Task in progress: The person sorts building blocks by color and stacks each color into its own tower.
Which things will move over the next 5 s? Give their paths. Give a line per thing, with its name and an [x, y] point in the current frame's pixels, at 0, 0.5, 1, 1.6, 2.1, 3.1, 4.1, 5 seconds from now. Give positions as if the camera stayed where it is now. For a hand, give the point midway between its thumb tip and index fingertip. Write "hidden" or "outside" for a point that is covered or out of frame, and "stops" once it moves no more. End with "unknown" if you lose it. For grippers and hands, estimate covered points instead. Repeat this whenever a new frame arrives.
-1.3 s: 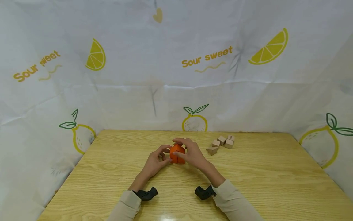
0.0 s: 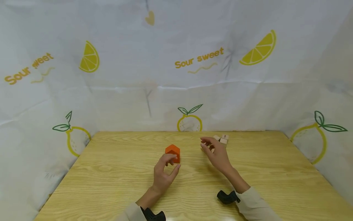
plain wooden cube: [210, 143] [210, 143] [210, 143] [210, 143] [211, 143] [209, 151] [202, 161] [200, 166]
wooden triangular block: [206, 150] [206, 150] [206, 150] [204, 149] [201, 145] stops
left hand: [182, 161] [205, 166] [219, 162] [218, 156] [213, 152] [210, 152] [205, 161] [202, 167]
right hand: [205, 142] [220, 144] [220, 145] [218, 144] [216, 144] [214, 152] [208, 162] [205, 167]

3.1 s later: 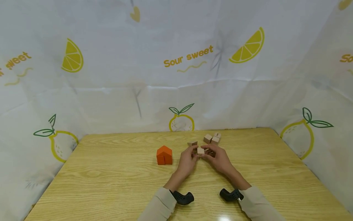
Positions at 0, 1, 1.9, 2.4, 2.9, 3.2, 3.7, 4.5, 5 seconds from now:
plain wooden cube: [201, 152] [194, 162] [192, 167] stops
left hand: [203, 151] [197, 161] [195, 167] stops
right hand: [206, 152] [200, 162] [197, 167] [197, 167] [197, 166] [198, 162] [215, 144] [220, 142] [220, 142]

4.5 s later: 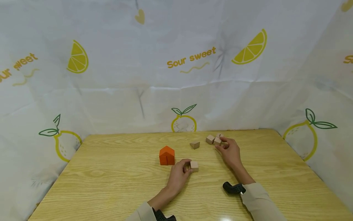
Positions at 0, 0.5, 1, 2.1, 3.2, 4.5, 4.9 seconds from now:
plain wooden cube: [217, 142] [217, 142] [217, 143] [203, 160] [202, 166] stops
right hand: [223, 143] [223, 143] [223, 143] [210, 159] [208, 166] [212, 157] [217, 149]

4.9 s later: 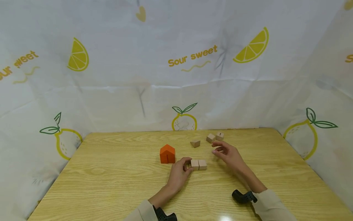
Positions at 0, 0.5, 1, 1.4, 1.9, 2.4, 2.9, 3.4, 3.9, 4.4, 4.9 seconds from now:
wooden cube with dark mark: [220, 136] [220, 136] [220, 136] [220, 136] [219, 136] [220, 137] [219, 139] [214, 143] [204, 151] [197, 157] [195, 159]
right hand: [217, 148] [224, 144] [227, 141] [226, 137] [226, 136] [228, 136] [226, 138] [220, 143] [210, 151] [204, 157] [202, 159]

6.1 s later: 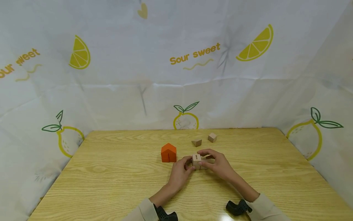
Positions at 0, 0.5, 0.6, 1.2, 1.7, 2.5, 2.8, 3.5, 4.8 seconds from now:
plain wooden cube: [212, 138] [212, 138] [212, 138] [212, 138] [212, 138] [213, 137] [212, 137] [213, 138] [207, 153]
right hand: [204, 159] [206, 154] [208, 152] [219, 142] [219, 139] [219, 137] [219, 137] [219, 138] [214, 153]

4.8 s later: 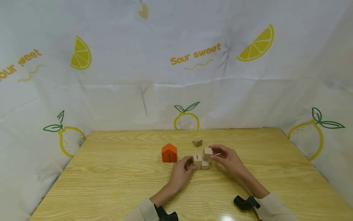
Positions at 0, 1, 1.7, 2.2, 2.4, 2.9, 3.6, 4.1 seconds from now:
right hand: [215, 153] [212, 159] [214, 153] [214, 146] [212, 145] [206, 143] stops

